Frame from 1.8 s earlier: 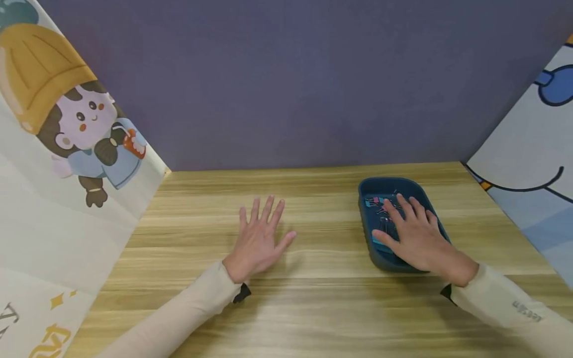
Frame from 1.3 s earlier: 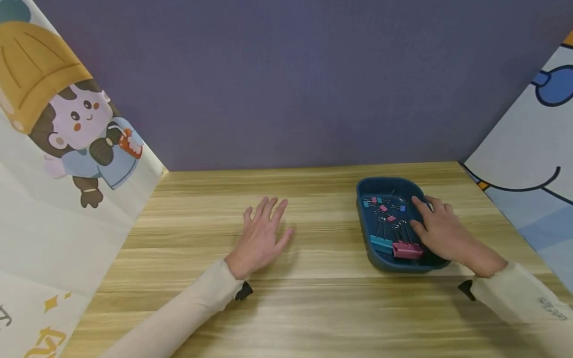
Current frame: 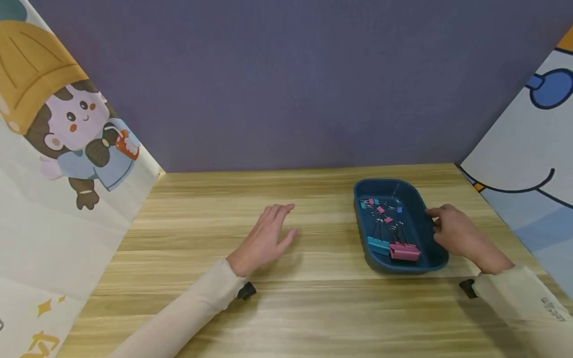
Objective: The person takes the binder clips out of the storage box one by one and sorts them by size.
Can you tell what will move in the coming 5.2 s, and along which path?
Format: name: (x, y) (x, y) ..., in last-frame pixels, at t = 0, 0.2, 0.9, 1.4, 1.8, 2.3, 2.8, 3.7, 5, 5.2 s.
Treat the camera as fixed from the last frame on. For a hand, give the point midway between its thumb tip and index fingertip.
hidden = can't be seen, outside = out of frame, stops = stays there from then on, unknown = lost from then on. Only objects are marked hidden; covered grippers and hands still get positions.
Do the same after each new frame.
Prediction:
dark blue storage box: (399, 225) (395, 224) (377, 221) (366, 220) (360, 218) stops
large pink binder clip: (404, 249) (404, 249) (404, 249) (404, 249) (404, 249) (404, 249) (363, 241) (361, 232) (304, 201) (300, 203)
left hand: (297, 219) (300, 219) (311, 218) (322, 222) (335, 228) (351, 236) (360, 245) (362, 237) (305, 207) (301, 208)
right hand: (438, 223) (435, 223) (415, 218) (402, 216) (396, 217) (392, 215) stops

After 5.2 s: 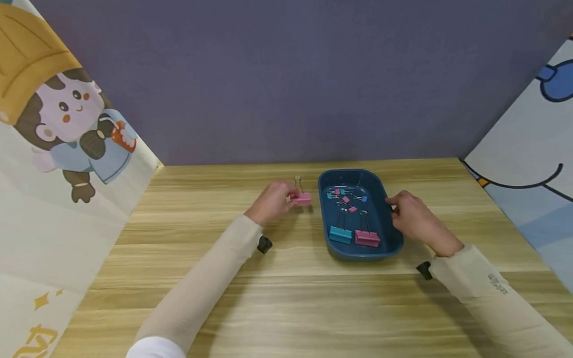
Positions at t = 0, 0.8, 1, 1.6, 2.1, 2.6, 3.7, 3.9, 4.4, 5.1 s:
large pink binder clip: (367, 237) (367, 237) (367, 237) (367, 237) (367, 237) (367, 237) (370, 238) (371, 235) (371, 226) (351, 215)
left hand: (302, 203) (300, 205) (304, 203) (321, 207) (338, 221) (354, 233) (366, 240) (367, 239) (366, 228) (348, 217)

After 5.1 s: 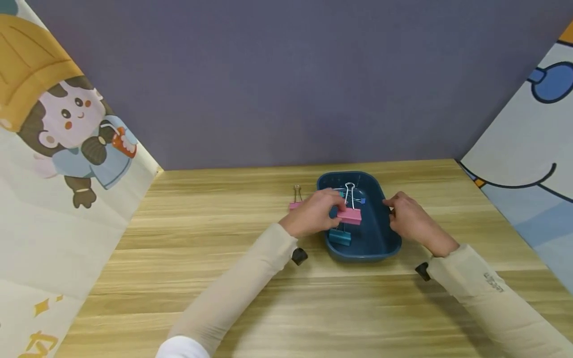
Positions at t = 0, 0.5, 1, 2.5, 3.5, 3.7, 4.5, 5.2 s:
large pink binder clip: (349, 215) (324, 207) (290, 202) (280, 206) stops
left hand: (346, 218) (320, 210) (286, 206) (277, 210) (283, 205) (288, 202) (313, 204) (346, 226)

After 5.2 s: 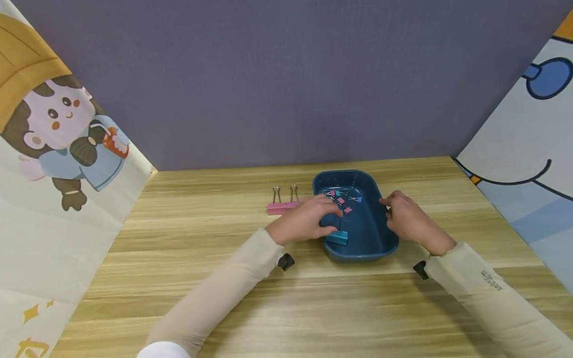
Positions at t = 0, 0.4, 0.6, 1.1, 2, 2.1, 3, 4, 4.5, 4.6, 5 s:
large teal binder clip: (338, 237) (338, 237) (338, 237) (340, 236) (348, 226) (349, 221) (322, 206) (260, 201) (252, 208) (253, 208) (258, 210)
left hand: (342, 226) (346, 229) (346, 233) (340, 239) (354, 229) (354, 224) (326, 210) (265, 205) (257, 209) (258, 210) (263, 210)

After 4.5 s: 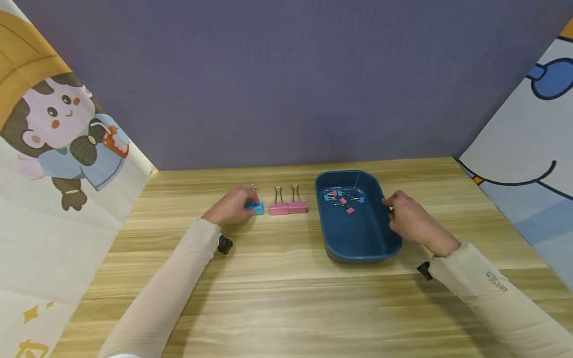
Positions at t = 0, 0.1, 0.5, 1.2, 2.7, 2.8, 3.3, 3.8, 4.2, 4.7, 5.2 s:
left hand: (259, 210) (259, 210) (265, 210) (275, 201) (356, 204) (357, 204) (356, 210) (351, 218) (351, 218) (352, 217) (356, 211)

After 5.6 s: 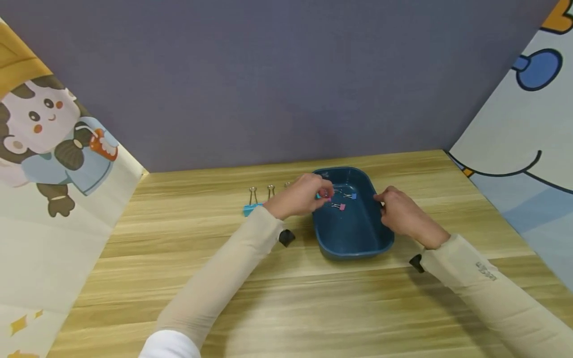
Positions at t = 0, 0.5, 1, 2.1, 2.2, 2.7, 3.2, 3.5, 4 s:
small pink binder clip: (326, 195) (301, 207) (298, 222) (297, 225) (297, 225) hidden hidden hidden hidden
left hand: (333, 201) (308, 213) (303, 228) (336, 197) (343, 193) (367, 185) (361, 190) (358, 196) (350, 202)

